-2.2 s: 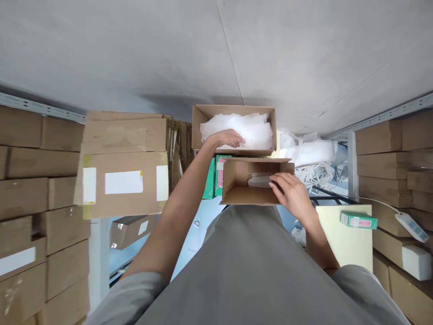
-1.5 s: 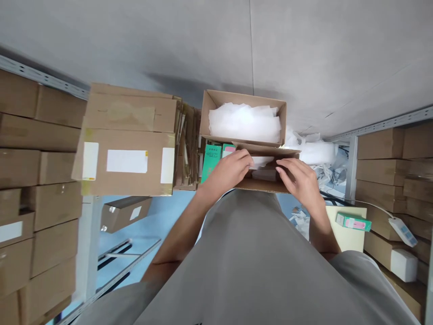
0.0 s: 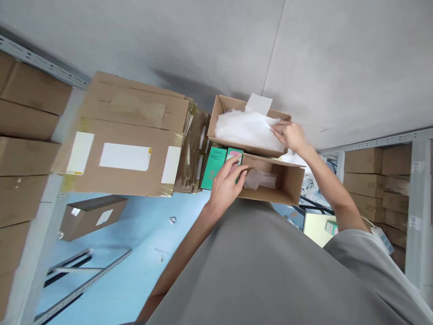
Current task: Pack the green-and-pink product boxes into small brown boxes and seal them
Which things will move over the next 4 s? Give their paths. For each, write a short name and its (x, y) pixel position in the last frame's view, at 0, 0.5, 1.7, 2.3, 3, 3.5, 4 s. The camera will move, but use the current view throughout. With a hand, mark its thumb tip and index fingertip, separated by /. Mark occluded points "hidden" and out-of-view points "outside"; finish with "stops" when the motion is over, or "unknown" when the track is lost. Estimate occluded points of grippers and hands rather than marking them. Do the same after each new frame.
small brown cardboard box: (271, 180) (271, 180) (273, 176) (265, 173) (271, 177) (301, 215) (350, 282)
white foam sheet: (271, 128) (271, 132) (282, 185) (267, 177) (267, 183) (298, 223) (350, 284)
left hand: (244, 172)/(248, 168) (247, 172)/(250, 169) (263, 184)/(279, 182) (250, 179)/(254, 172) (234, 186)/(241, 184) (269, 218)/(276, 211) (336, 267)/(340, 258)
right hand: (273, 129)/(270, 130) (276, 132)/(277, 135) (299, 191)/(292, 192) (286, 180)/(282, 182) (301, 196)/(301, 199) (330, 246)/(326, 245) (365, 321)/(356, 319)

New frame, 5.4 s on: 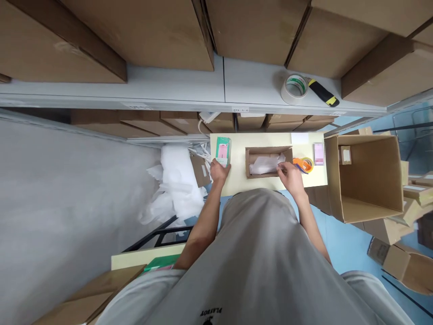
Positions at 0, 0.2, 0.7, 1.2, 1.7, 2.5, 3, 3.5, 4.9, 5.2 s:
small brown cardboard box: (268, 162) (268, 163) (269, 164) (268, 162) (266, 160) (269, 162) (269, 168) (211, 249) outside outside
green-and-pink product box: (223, 151) (221, 150) (277, 153) (266, 165) (266, 164) (269, 164) (267, 171) (214, 254) outside outside
left hand: (229, 165)/(216, 160) (227, 163)/(220, 161) (269, 173)/(258, 159) (253, 176)/(253, 162) (254, 171)/(256, 160) (246, 169)/(248, 164) (248, 182)/(248, 173) (205, 275)/(192, 270) outside outside
right hand: (278, 168)/(276, 167) (280, 169)/(277, 168) (286, 169)/(283, 168) (288, 170)/(291, 155) (281, 168)/(276, 159) (291, 165)/(294, 166) (292, 169)/(292, 172) (237, 233)/(243, 229) outside outside

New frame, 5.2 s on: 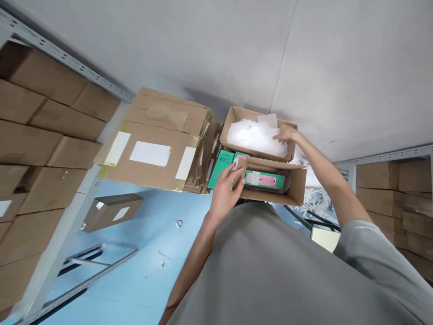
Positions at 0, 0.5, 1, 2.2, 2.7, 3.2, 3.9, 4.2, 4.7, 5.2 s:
small brown cardboard box: (272, 181) (271, 178) (269, 180) (269, 179) (269, 179) (276, 183) (283, 209) (308, 253) (349, 302) (355, 314)
white foam sheet: (268, 123) (268, 121) (293, 131) (269, 178) (268, 177) (272, 183) (278, 210) (303, 251) (343, 297) (353, 310)
left hand: (242, 179)/(244, 169) (241, 179)/(243, 170) (244, 177)/(247, 168) (260, 186)/(260, 178) (264, 190)/(266, 183) (246, 182)/(239, 171) (246, 201)/(245, 205) (278, 229)/(276, 232) (334, 270)/(332, 271) (350, 290)/(347, 288)
right hand: (272, 140)/(278, 139) (276, 131)/(277, 136) (295, 156)/(299, 166) (275, 193)/(277, 178) (276, 189)/(270, 179) (300, 191)/(303, 188) (308, 236)/(306, 239) (325, 293)/(320, 295) outside outside

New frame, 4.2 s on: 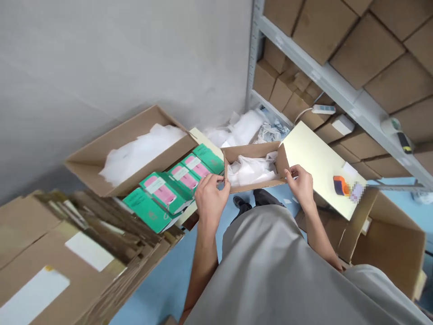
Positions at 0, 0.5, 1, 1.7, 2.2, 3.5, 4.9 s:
small brown cardboard box: (254, 166) (311, 157) (326, 158) (325, 157) (322, 159) (326, 158) (335, 148)
orange-and-blue tape dispenser: (341, 186) (341, 186) (341, 186) (341, 186) (341, 186) (338, 184) (358, 151)
white foam sheet: (252, 170) (308, 159) (325, 157) (325, 155) hidden hidden hidden
left hand: (224, 181)/(225, 184) (290, 154)/(289, 157) (312, 152)/(311, 154) (312, 152)/(318, 137) (311, 150)/(311, 152) (323, 152)/(325, 153) (348, 158)/(348, 162)
right hand: (285, 170)/(288, 175) (327, 172)/(326, 176) (335, 173)/(332, 174) (332, 165)/(344, 161) (336, 166)/(331, 168) (333, 186)/(336, 185) (358, 153)/(341, 152)

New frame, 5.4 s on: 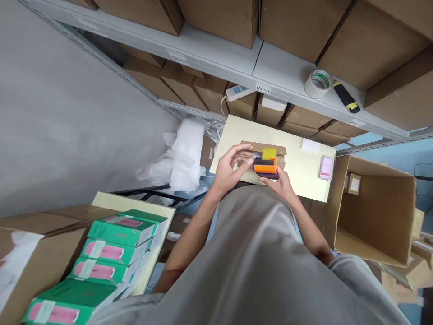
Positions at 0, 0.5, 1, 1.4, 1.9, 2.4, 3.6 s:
orange-and-blue tape dispenser: (266, 164) (266, 167) (270, 165) (260, 148) (252, 147) hidden (313, 156)
left hand: (254, 160)/(253, 148) (257, 169)/(253, 168) (237, 152)/(234, 157) (235, 147)/(235, 153) (236, 148)/(236, 152) (242, 153)/(240, 155) (241, 151)/(237, 151)
right hand: (258, 178)/(261, 167) (264, 181)/(265, 174) (270, 181)/(278, 178) (263, 158)/(272, 158) (251, 155)/(267, 158) unknown

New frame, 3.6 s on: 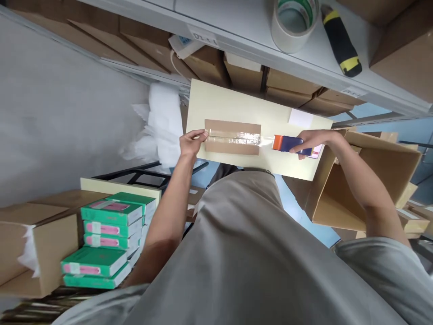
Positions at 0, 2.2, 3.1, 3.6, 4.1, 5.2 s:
small brown cardboard box: (233, 137) (212, 143) (195, 143) (225, 158) stops
orange-and-blue tape dispenser: (291, 144) (280, 145) (280, 145) (280, 145) (281, 144) (266, 160)
left hand: (209, 133)/(205, 132) (216, 136)/(208, 129) (207, 135)/(210, 132) (217, 161)/(219, 153) (224, 155)/(222, 150) (266, 169)/(266, 165)
right hand: (287, 156)/(299, 157) (252, 139)/(265, 133) (257, 136)/(259, 139) (259, 159)/(259, 161) (274, 150)/(278, 146) (266, 165)/(261, 161)

